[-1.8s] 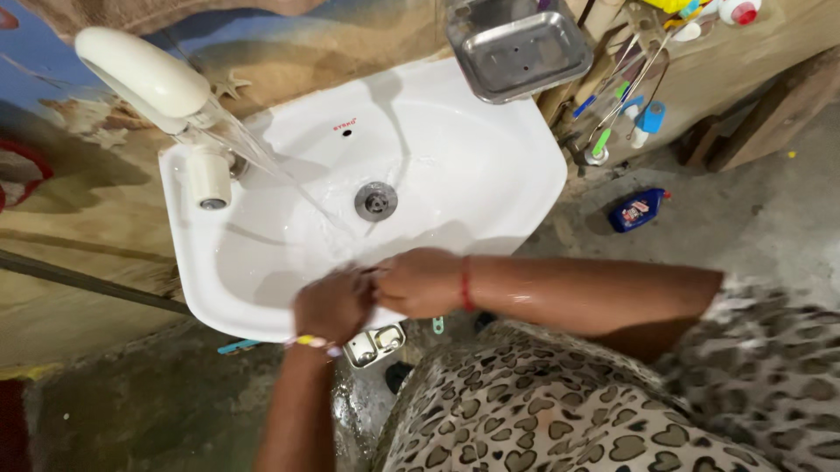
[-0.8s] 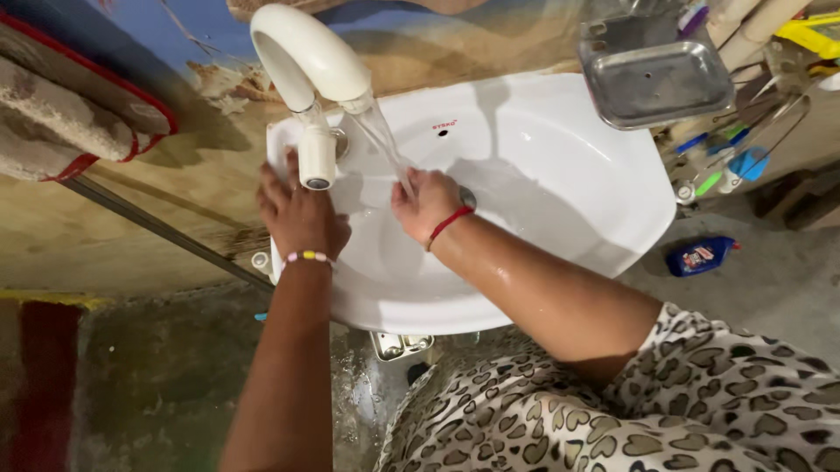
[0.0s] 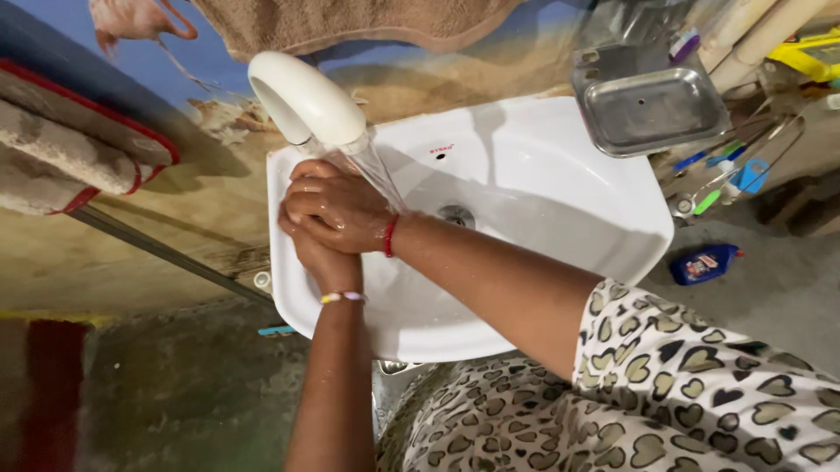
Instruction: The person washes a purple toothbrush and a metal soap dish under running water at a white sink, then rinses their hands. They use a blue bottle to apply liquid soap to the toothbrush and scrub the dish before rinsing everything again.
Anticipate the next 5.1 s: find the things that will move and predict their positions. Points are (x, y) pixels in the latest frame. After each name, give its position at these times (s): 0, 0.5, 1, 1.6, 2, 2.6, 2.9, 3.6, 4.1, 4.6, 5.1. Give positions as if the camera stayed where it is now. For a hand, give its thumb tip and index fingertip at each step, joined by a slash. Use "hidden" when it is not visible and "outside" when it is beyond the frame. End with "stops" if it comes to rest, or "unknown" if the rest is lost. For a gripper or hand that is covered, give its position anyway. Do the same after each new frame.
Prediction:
white tap knob: (317, 188) (317, 188) (317, 188) hidden hidden (323, 149) (320, 171) (321, 182) stops
left hand: (343, 204)/(299, 192) (353, 231)/(318, 166) (217, 90)/(203, 59) (298, 132)/(260, 123) (325, 166)/(266, 137) (325, 170)/(283, 145) (333, 174)/(296, 167) (390, 224)/(405, 205) (483, 139)/(477, 111) (580, 179)/(594, 144) (486, 197)/(500, 189)
right hand: (339, 174)/(326, 177) (419, 174)/(416, 180) (206, 15)/(230, 26) (361, 147)/(354, 159) (405, 155)/(385, 123) (546, 165)/(578, 109) (562, 221)/(618, 159) (423, 198)/(415, 208) (491, 146)/(488, 115) (598, 178)/(604, 142) (491, 289)/(503, 261)

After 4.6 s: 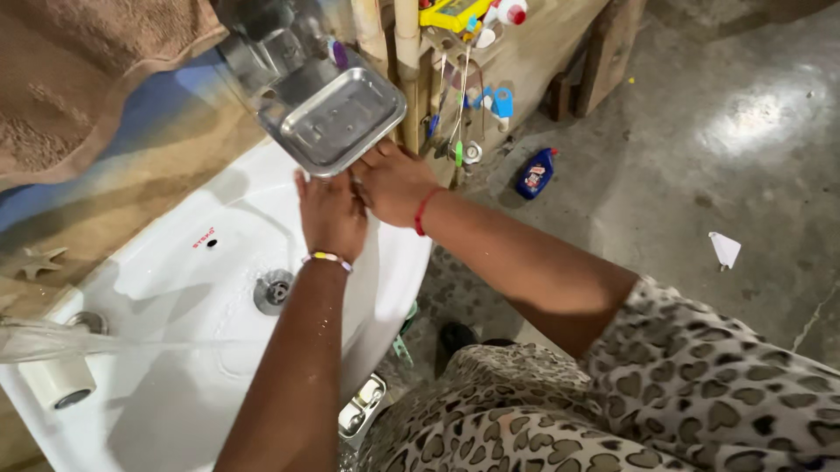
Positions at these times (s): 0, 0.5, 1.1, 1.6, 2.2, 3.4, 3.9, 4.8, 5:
left hand: (354, 200)/(347, 163) (286, 261)/(298, 244) (175, 354)/(186, 327) (167, 346)/(163, 328) (141, 402)/(56, 402) (215, 386)/(154, 357) (281, 359)/(283, 335) (197, 406)/(142, 394) (205, 348)/(216, 330)
right hand: (362, 193)/(350, 159) (326, 352)/(333, 312) (216, 295)/(215, 316) (250, 199)/(250, 181) (160, 316)/(146, 267) (108, 331)/(89, 306) (194, 400)/(184, 405) (296, 359)/(291, 345) (223, 328)/(221, 345)

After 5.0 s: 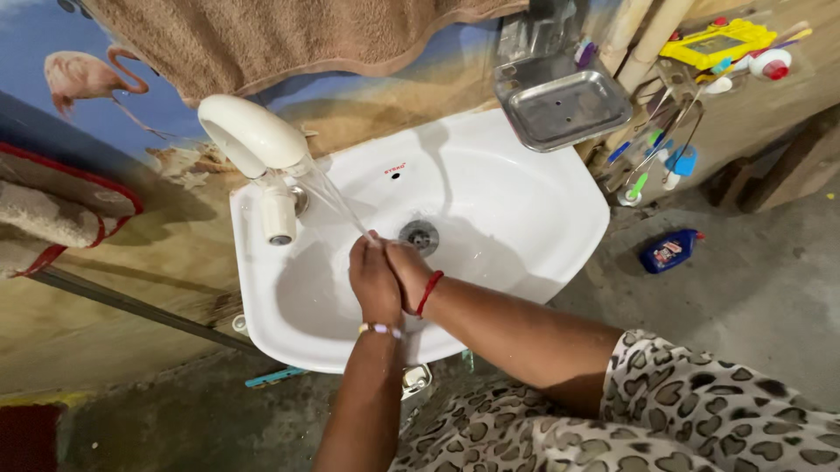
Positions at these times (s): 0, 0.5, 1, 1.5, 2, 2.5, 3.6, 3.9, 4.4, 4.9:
left hand: (371, 247)/(379, 238) (355, 260)/(368, 242) (437, 157)/(446, 152) (530, 86)/(509, 64) (477, 116)/(520, 118) (458, 119)/(504, 122) (473, 102)/(501, 94) (453, 106)/(495, 92) (458, 111)/(499, 97) (467, 115)/(512, 104)
right hand: (378, 241)/(372, 253) (391, 224)/(389, 239) (472, 143)/(470, 157) (516, 108)/(515, 82) (505, 134)/(500, 86) (524, 158)/(534, 105) (509, 103)/(502, 65) (507, 101)/(503, 80) (491, 134)/(492, 112) (498, 137)/(492, 130)

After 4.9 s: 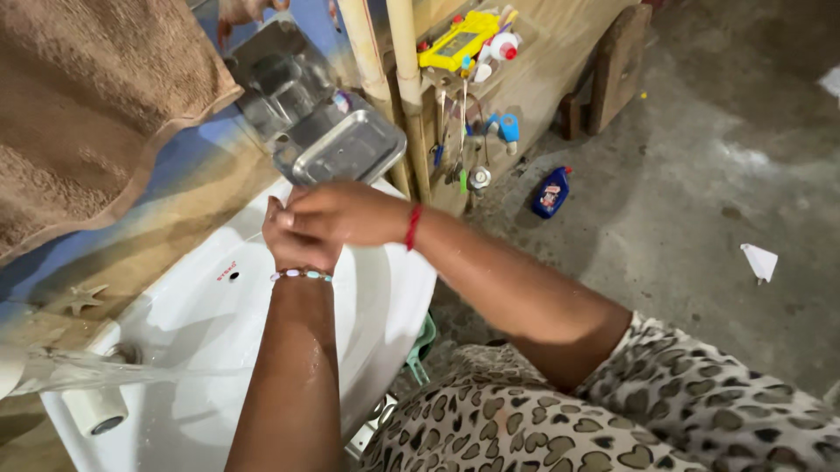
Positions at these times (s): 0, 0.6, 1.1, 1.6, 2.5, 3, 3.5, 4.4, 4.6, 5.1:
white tap knob: (97, 406) (97, 406) (97, 406) (107, 400) (121, 390) (107, 399) stops
left hand: (273, 194)/(307, 168) (228, 292)/(246, 255) (205, 370)/(221, 357) outside (141, 369)/(142, 374) (174, 360)/(194, 354) (243, 347)/(252, 335) (189, 439)/(135, 415) (240, 442)/(197, 433) (234, 366)/(256, 355)
right hand: (293, 219)/(293, 207) (249, 289)/(240, 303) (227, 343)/(231, 352) outside (234, 323)/(233, 327) (224, 321)/(220, 331) (256, 312)/(255, 330) (368, 252)/(351, 188) (371, 361)/(370, 316) (249, 344)/(249, 363)

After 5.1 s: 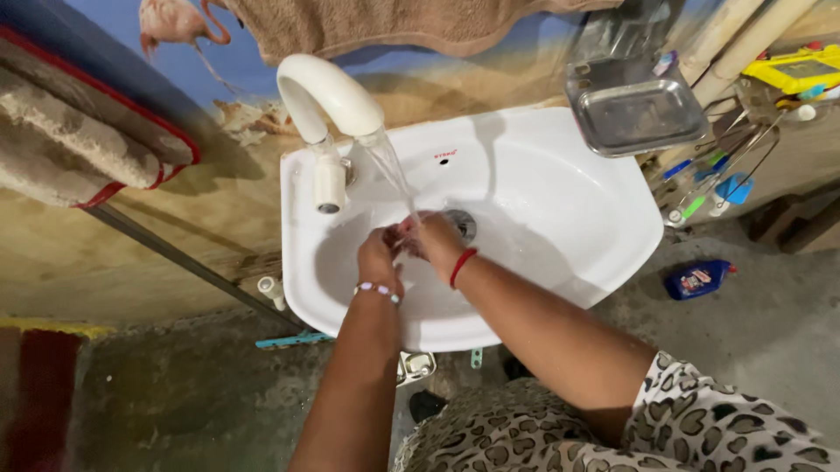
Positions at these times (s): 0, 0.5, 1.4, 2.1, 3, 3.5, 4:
white tap knob: (329, 185) (329, 185) (329, 185) (329, 185) (329, 185) (331, 177) (333, 168)
left hand: (387, 228)/(406, 232) (366, 233)/(395, 224) (406, 222)/(420, 213) (584, 95)/(575, 65) (393, 210)/(412, 213) (274, 75)/(310, 57) (359, 175)/(334, 176)
right hand: (413, 220)/(403, 234) (397, 163)/(378, 169) (454, 199)/(448, 215) (587, 80)/(580, 56) (414, 204)/(408, 205) (263, 48)/(259, 52) (419, 201)/(416, 211)

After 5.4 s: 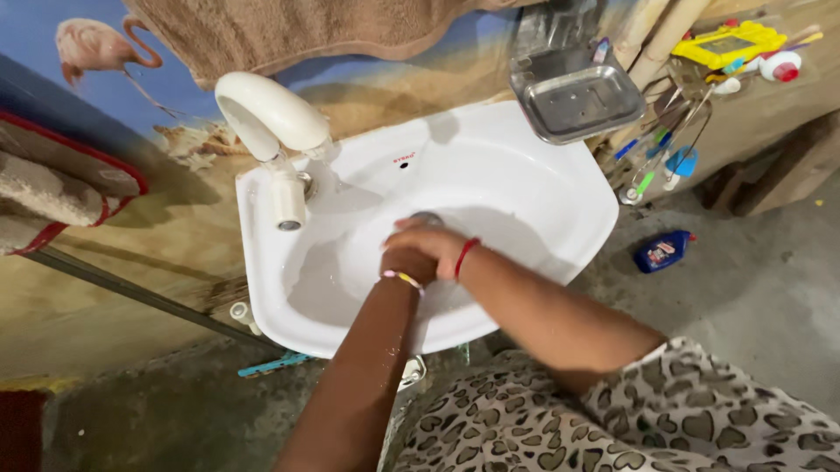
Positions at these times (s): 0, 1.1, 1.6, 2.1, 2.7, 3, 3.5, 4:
left hand: (415, 265)/(410, 236) (412, 211)/(410, 195) (408, 213)/(411, 206) (387, 239)/(387, 212) (404, 239)/(378, 193) (392, 246)/(373, 191) (396, 251)/(374, 190) (396, 235)/(376, 236)
right hand: (386, 244)/(389, 235) (429, 206)/(411, 210) (428, 219)/(415, 213) (446, 219)/(447, 211) (436, 240)/(423, 196) (440, 226)/(429, 171) unknown

